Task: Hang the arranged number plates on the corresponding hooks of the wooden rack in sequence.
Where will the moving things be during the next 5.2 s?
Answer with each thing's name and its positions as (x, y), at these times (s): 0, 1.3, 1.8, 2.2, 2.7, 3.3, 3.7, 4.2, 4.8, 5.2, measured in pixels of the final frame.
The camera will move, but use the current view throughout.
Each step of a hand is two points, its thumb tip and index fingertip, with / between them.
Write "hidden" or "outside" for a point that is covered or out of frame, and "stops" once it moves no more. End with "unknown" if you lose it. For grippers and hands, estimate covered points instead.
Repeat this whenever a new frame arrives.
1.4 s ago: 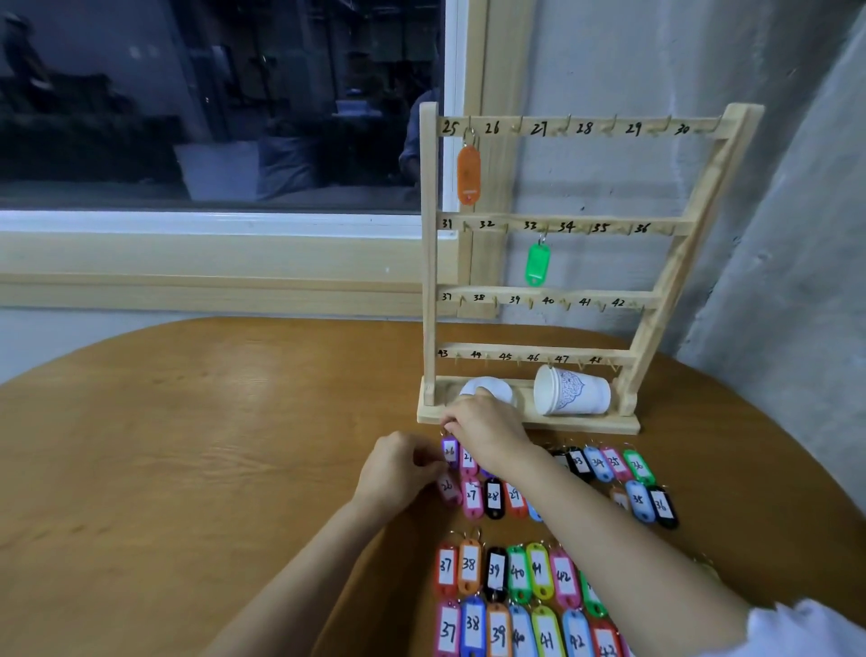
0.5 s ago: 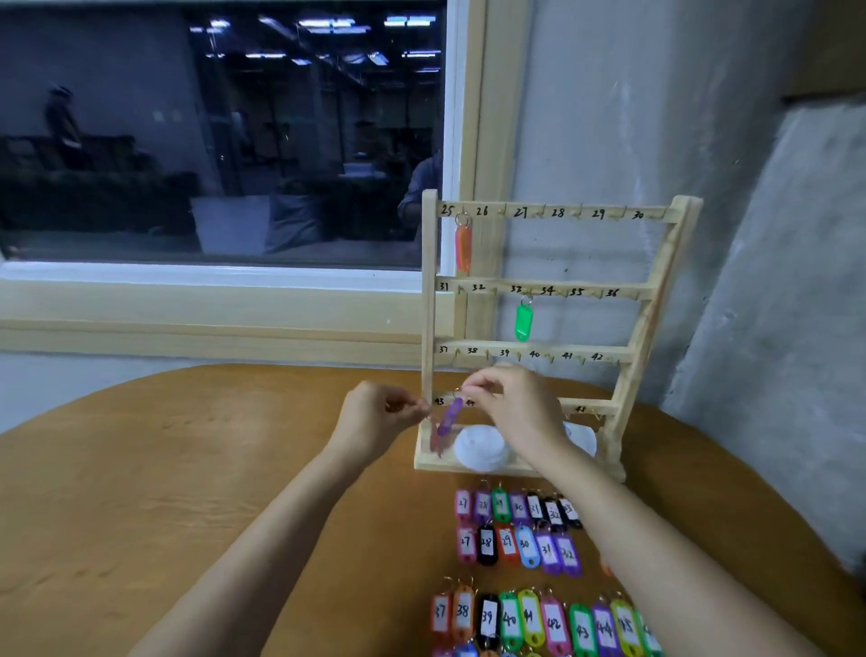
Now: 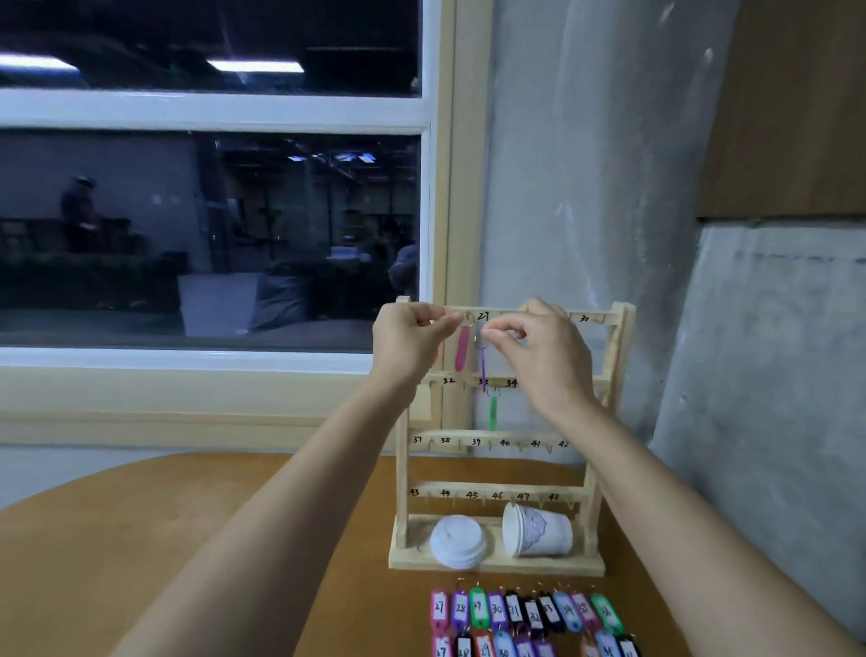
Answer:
purple key tag 26: (483, 368) (466, 347) stops
pink key tag 27: (440, 608) (440, 608) (440, 608) (439, 608) (429, 591) (461, 426) (500, 341) (492, 343) stops
bright pink key tag 27: (441, 646) (441, 646) (441, 646) (441, 646) (445, 629) (500, 433) (518, 367) (509, 345) (496, 347) (496, 347)
left hand: (458, 311)/(461, 326) (437, 476)/(434, 480) (442, 601)/(442, 584) (436, 594)/(441, 592) (425, 571)/(423, 572) (457, 401)/(460, 404) (493, 308)/(491, 313) (489, 306)/(487, 312) (482, 381)/(480, 385) (447, 560)/(447, 558)
right hand: (486, 325)/(481, 331) (471, 449)/(468, 447) (457, 590)/(456, 589) (442, 639)/(443, 617) (453, 586)/(454, 599) (507, 393)/(504, 401) (528, 329)/(526, 338) (519, 306)/(516, 320) (508, 371)/(505, 354) (493, 525)/(488, 522)

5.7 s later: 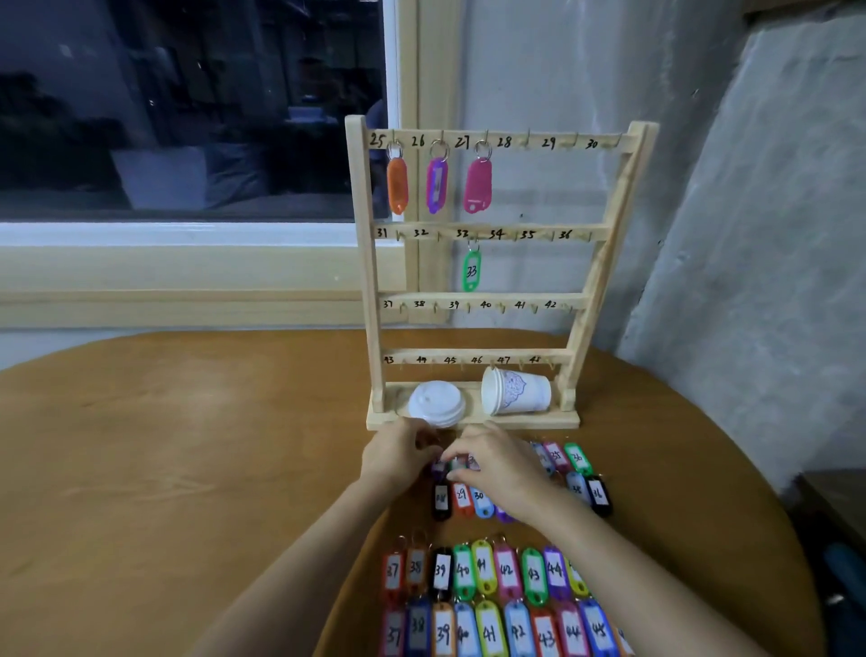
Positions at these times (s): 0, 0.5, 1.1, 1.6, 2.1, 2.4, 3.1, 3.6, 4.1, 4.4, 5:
purple key tag 28: (438, 466) (435, 457) (468, 315) (532, 171) (540, 158) (525, 172) hidden hidden hidden hidden hidden
black key tag 28: (441, 500) (443, 488) (505, 315) (549, 195) (548, 172) (531, 169) (522, 184) stops
green key tag 29: (457, 465) (457, 465) (457, 465) (457, 465) (457, 465) (457, 465) (457, 465) (457, 465) (454, 457) (439, 440) (528, 256)
red key tag 29: (463, 499) (463, 499) (463, 499) (463, 499) (463, 499) (463, 499) (463, 499) (463, 499) (463, 499) (464, 454) (557, 264)
left hand: (439, 447)/(437, 439) (422, 432)/(421, 441) (453, 297)/(455, 302) (516, 135)/(516, 151) (513, 119)/(516, 131) (507, 126)/(509, 141) (445, 386)/(447, 387) (463, 435)/(451, 434) (444, 432)/(443, 437) (431, 415)/(435, 424) (513, 214)/(514, 224)
right hand: (445, 466)/(438, 453) (445, 449)/(441, 452) (507, 288)/(504, 297) (553, 148)/(546, 159) (550, 114)/(545, 137) (559, 117)/(546, 141) (477, 382)/(474, 371) (462, 459)/(462, 449) (461, 468)/(459, 466) (466, 431)/(466, 436) (560, 215)/(555, 220)

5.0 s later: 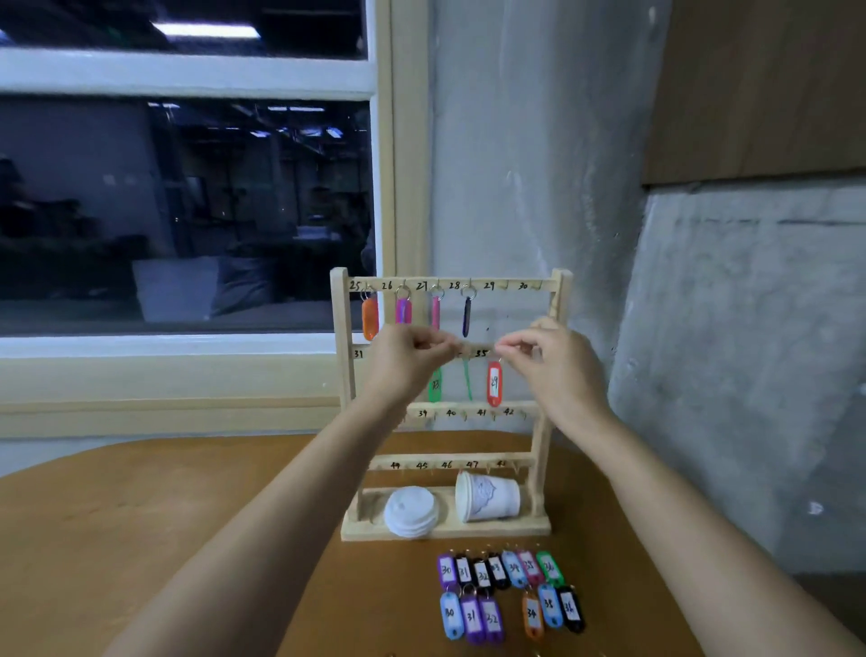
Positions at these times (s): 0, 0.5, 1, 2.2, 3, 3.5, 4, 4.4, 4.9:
green key tag 29: (468, 379) (504, 303) (497, 307) (496, 318) stops
red key tag 29: (495, 383) (522, 327) (510, 307) (501, 316) stops
purple key tag 30: (447, 570) (447, 570) (447, 570) (448, 572) (439, 554) (503, 382) (540, 307) (533, 318) (524, 317)
light blue key tag 30: (451, 614) (451, 614) (451, 614) (451, 614) (452, 581) (531, 397) (558, 337) (543, 309) (531, 316)
left hand: (459, 344)/(461, 351) (501, 264)/(502, 273) (494, 274)/(498, 281) (453, 558)/(450, 547) (432, 526)/(436, 537) (495, 357)/(497, 366) (530, 271)/(537, 283) (517, 285)/(530, 290) (486, 427)/(486, 425)
right hand: (497, 343)/(495, 346) (522, 287)/(519, 295) (517, 271)/(514, 283) (460, 553)/(462, 551) (456, 545)/(457, 554) (533, 374)/(532, 375) (559, 299)/(554, 301) (555, 269)/(552, 279) (526, 382)/(524, 373)

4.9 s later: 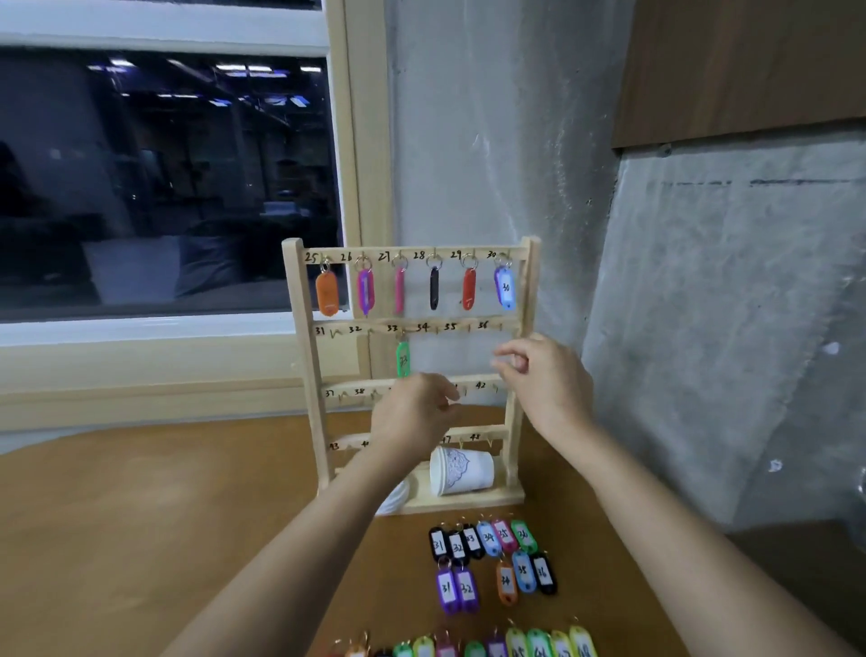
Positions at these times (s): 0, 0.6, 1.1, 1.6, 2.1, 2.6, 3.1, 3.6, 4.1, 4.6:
black key tag 31: (438, 545) (438, 545) (431, 550) (409, 544) (321, 407) (325, 355) (332, 364) stops
purple key tag 31: (447, 589) (447, 589) (447, 589) (440, 574) (354, 452) (337, 377) (344, 364) (336, 363) stops
left hand: (456, 402)/(456, 400) (439, 533)/(439, 518) (428, 524)/(433, 523) (403, 507)/(406, 514) (324, 384)/(325, 401) (323, 322)/(326, 336) (314, 347)/(320, 350) (392, 489)/(389, 484) (454, 538)/(450, 520) (452, 530)/(455, 530)
right hand: (496, 355)/(494, 346) (451, 522)/(449, 518) (440, 557)/(433, 538) (437, 529)/(431, 532) (356, 426)/(351, 429) (333, 344)/(330, 347) (343, 322)/(342, 332) (401, 477)/(396, 469) (473, 532)/(469, 528) (457, 562)/(454, 542)

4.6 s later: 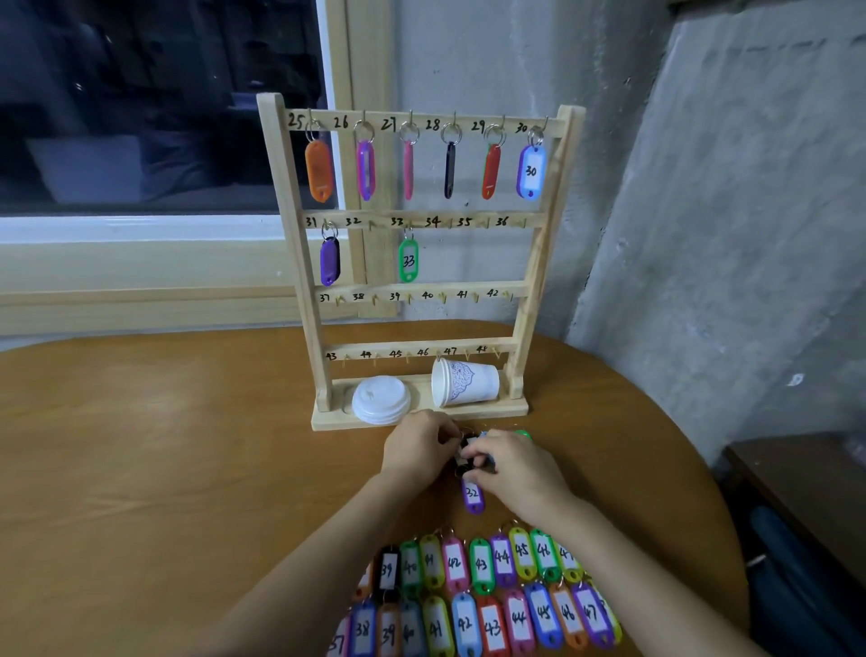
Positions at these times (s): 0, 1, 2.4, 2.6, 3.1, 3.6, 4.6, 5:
black key tag 32: (463, 454) (447, 462) (371, 255) (371, 259) (367, 263) (367, 263) (367, 263) hidden
purple key tag 32: (472, 493) (478, 476) (387, 269) (371, 257) stops
black key tag 33: (474, 449) (474, 449) (474, 449) (474, 449) (474, 449) (474, 449) (462, 401) (424, 300)
left hand: (455, 439)/(458, 438) (439, 444)/(436, 430) (358, 209)/(362, 218) (359, 217)/(359, 221) (366, 287)/(371, 290) (442, 413)/(441, 410) (457, 391)/(461, 401) (420, 272)/(426, 284)
right hand: (462, 467)/(458, 450) (475, 441)/(474, 445) (379, 221)/(376, 229) (376, 208)/(373, 220) (396, 271)/(387, 245) (483, 412)/(478, 408) (467, 390)/(464, 389) (438, 275)/(431, 270)

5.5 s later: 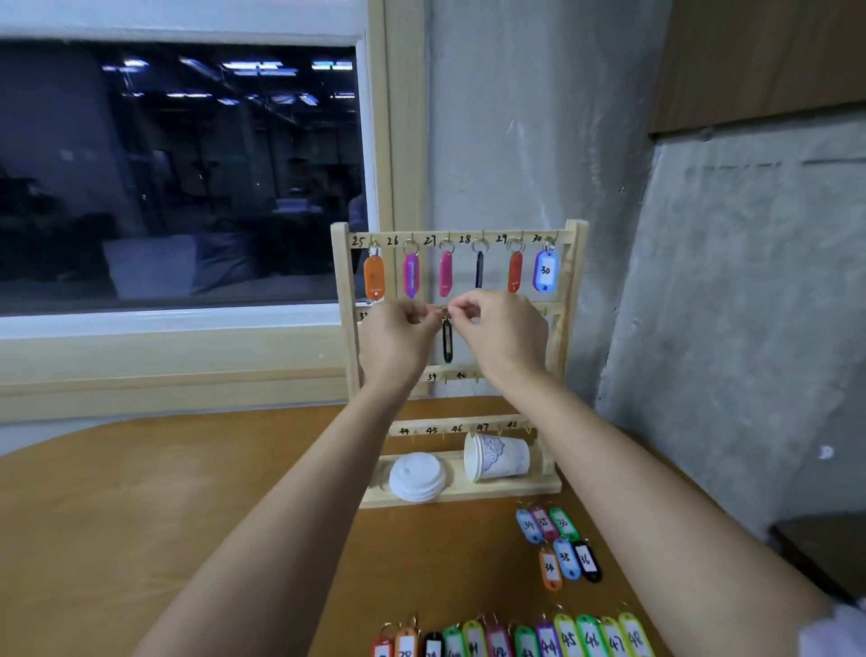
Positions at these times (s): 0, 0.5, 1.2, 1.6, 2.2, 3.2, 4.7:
light blue key tag 34: (529, 526) (529, 526) (530, 526) (530, 529) (505, 457) (475, 342) hidden
orange key tag 34: (549, 568) (549, 568) (549, 568) (549, 568) (536, 470) (481, 336) (474, 343)
left hand: (440, 305)/(442, 320) (440, 325)/(440, 332) (512, 506)/(514, 490) (517, 507)/(522, 509) (489, 436)/(491, 443) (470, 310)/(471, 314) (533, 506)/(536, 502)
right hand: (455, 303)/(449, 304) (464, 332)/(457, 325) (538, 525)/(538, 519) (540, 534)/(546, 538) (530, 439)/(531, 442) (492, 299)/(493, 310) (562, 536)/(563, 531)

